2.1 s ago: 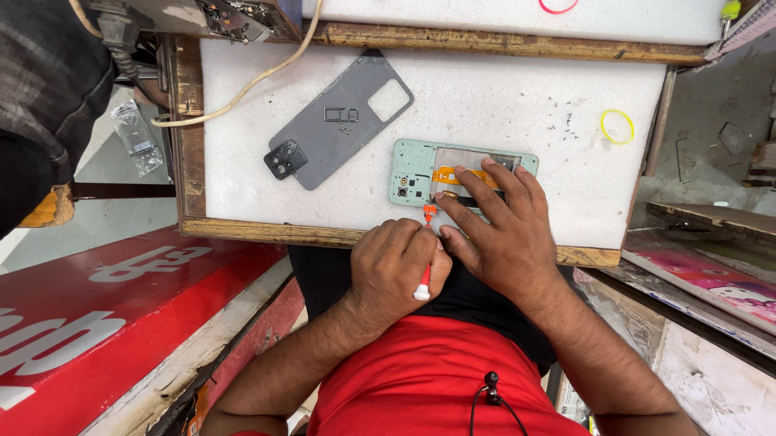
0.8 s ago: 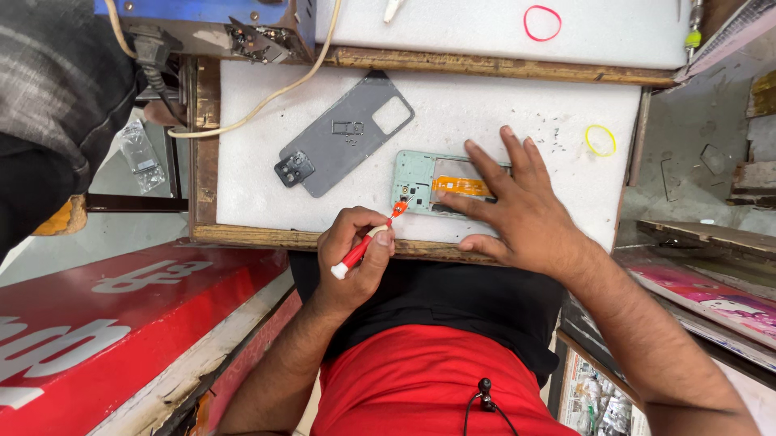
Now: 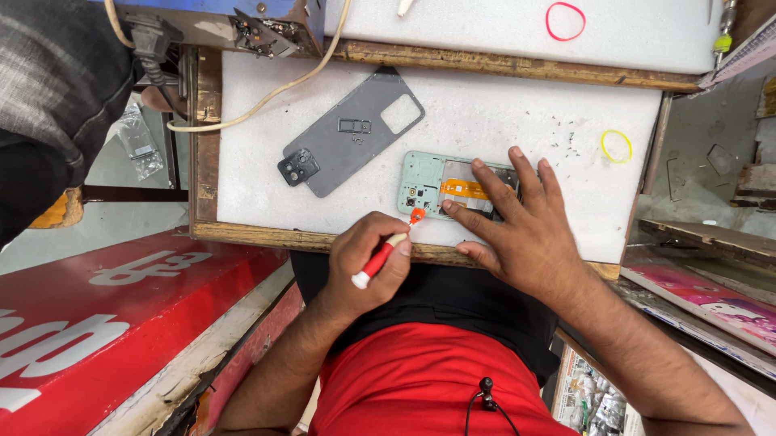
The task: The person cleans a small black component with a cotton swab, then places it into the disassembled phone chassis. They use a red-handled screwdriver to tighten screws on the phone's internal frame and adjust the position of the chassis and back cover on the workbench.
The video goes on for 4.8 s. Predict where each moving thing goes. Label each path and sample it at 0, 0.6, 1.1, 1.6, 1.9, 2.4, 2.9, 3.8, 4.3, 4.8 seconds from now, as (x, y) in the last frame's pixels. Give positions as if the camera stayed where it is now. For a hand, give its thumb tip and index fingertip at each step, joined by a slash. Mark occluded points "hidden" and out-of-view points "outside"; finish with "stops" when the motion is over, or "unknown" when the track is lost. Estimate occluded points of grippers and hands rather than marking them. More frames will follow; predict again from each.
red-handled screwdriver: (383, 253) (396, 250) (340, 221) (389, 198) (394, 227) (389, 207) (383, 201) (298, 176) (311, 150) (358, 195)
left hand: (406, 240)/(402, 228) (418, 241)/(415, 223) (373, 220)/(380, 219) (403, 200)/(398, 190) (418, 226)/(414, 207) (408, 204)/(413, 194) (403, 199)/(410, 195) (319, 176)/(287, 152) (334, 149)/(273, 116) (390, 197)/(328, 159)
right hand: (459, 253)/(446, 207) (451, 257)/(445, 206) (463, 245)/(463, 204) (475, 229)/(474, 203) (461, 242)/(458, 208) (468, 239)/(460, 207) (471, 239)/(456, 206) (464, 237)/(456, 210) (463, 235)/(456, 211) (472, 229)/(466, 205)

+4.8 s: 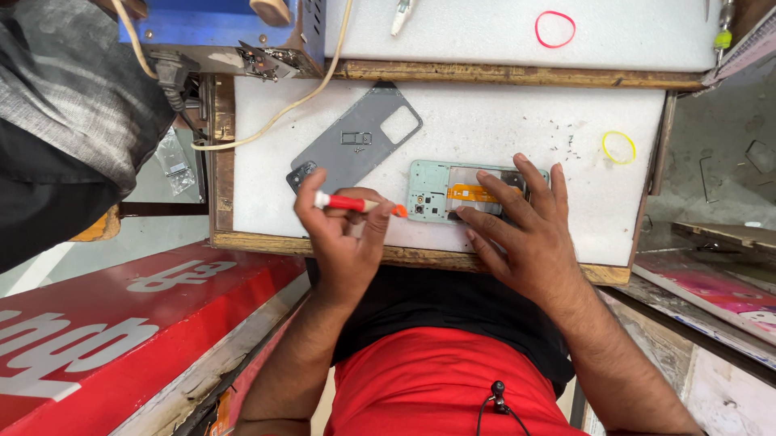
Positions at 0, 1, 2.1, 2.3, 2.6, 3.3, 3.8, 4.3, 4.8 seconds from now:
red-handled screwdriver: (356, 205) (366, 148) (374, 153) (392, 158) (400, 159) (425, 161) (419, 156) stops
left hand: (388, 206)/(328, 172) (395, 142)/(330, 108) (401, 148)/(346, 118) (418, 154)/(385, 127) (446, 173)/(441, 146) (428, 167)/(435, 139) (426, 166)/(431, 130) (430, 165)/(431, 130) (425, 170)/(429, 140)
right hand: (471, 236)/(463, 212) (475, 231)/(470, 208) (476, 232)/(472, 208) (475, 232)/(471, 208) (476, 232)/(472, 207) (476, 234)/(472, 210) (476, 233)/(472, 208) (476, 232)/(472, 209) (487, 227)/(481, 202)

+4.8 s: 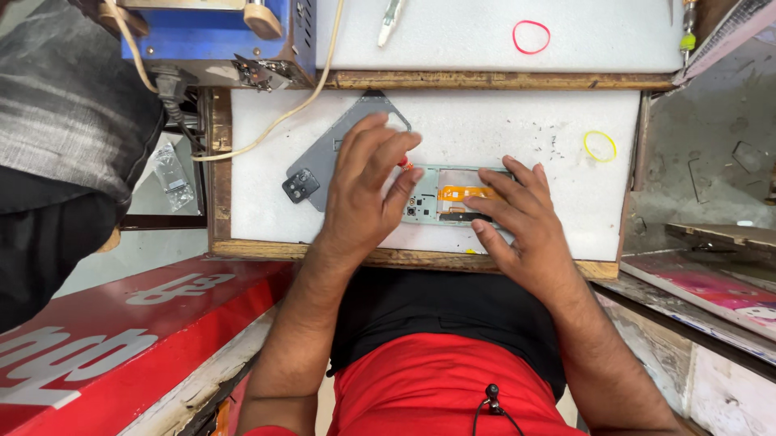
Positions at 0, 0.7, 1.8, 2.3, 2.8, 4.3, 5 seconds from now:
red-handled screwdriver: (401, 160) (407, 166) (307, 163) (304, 162) (331, 188) (388, 199) (385, 201)
left hand: (412, 172)/(412, 142) (412, 166)/(424, 136) (319, 157)/(273, 136) (318, 158)/(269, 138) (348, 185)/(299, 165) (407, 199)/(366, 173) (403, 200)/(361, 173)
right hand: (474, 227)/(468, 203) (490, 216)/(485, 197) (492, 215)/(485, 200) (495, 213)/(488, 200) (499, 209)/(492, 195) (277, 281)/(246, 246) (266, 282)/(236, 252)

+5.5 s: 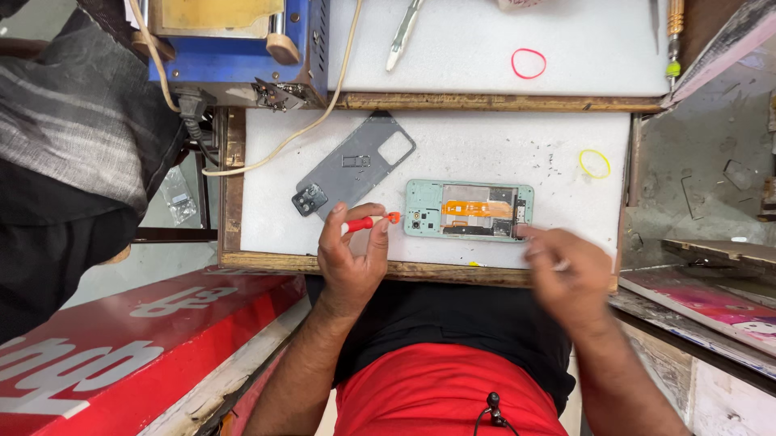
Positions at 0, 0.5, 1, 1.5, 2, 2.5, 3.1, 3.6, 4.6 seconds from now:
red-handled screwdriver: (366, 223) (377, 221) (371, 225) (386, 213) (413, 225) (420, 234) (434, 247) (441, 246) (360, 209)
left hand: (383, 224)/(343, 206) (394, 223)/(358, 206) (387, 223)/(352, 208) (410, 216)/(361, 187) (439, 231)/(391, 196) (445, 246)/(403, 207) (459, 253)/(425, 234) (460, 250)/(435, 235) (385, 206)/(333, 172)
right hand: (536, 236)/(526, 226) (559, 225)/(553, 213) (553, 226)/(548, 214) (534, 231)/(531, 219) (460, 240)/(465, 227) (462, 242)/(467, 235) (462, 243)/(469, 238) (460, 244)/(466, 225) (484, 237)/(479, 228)

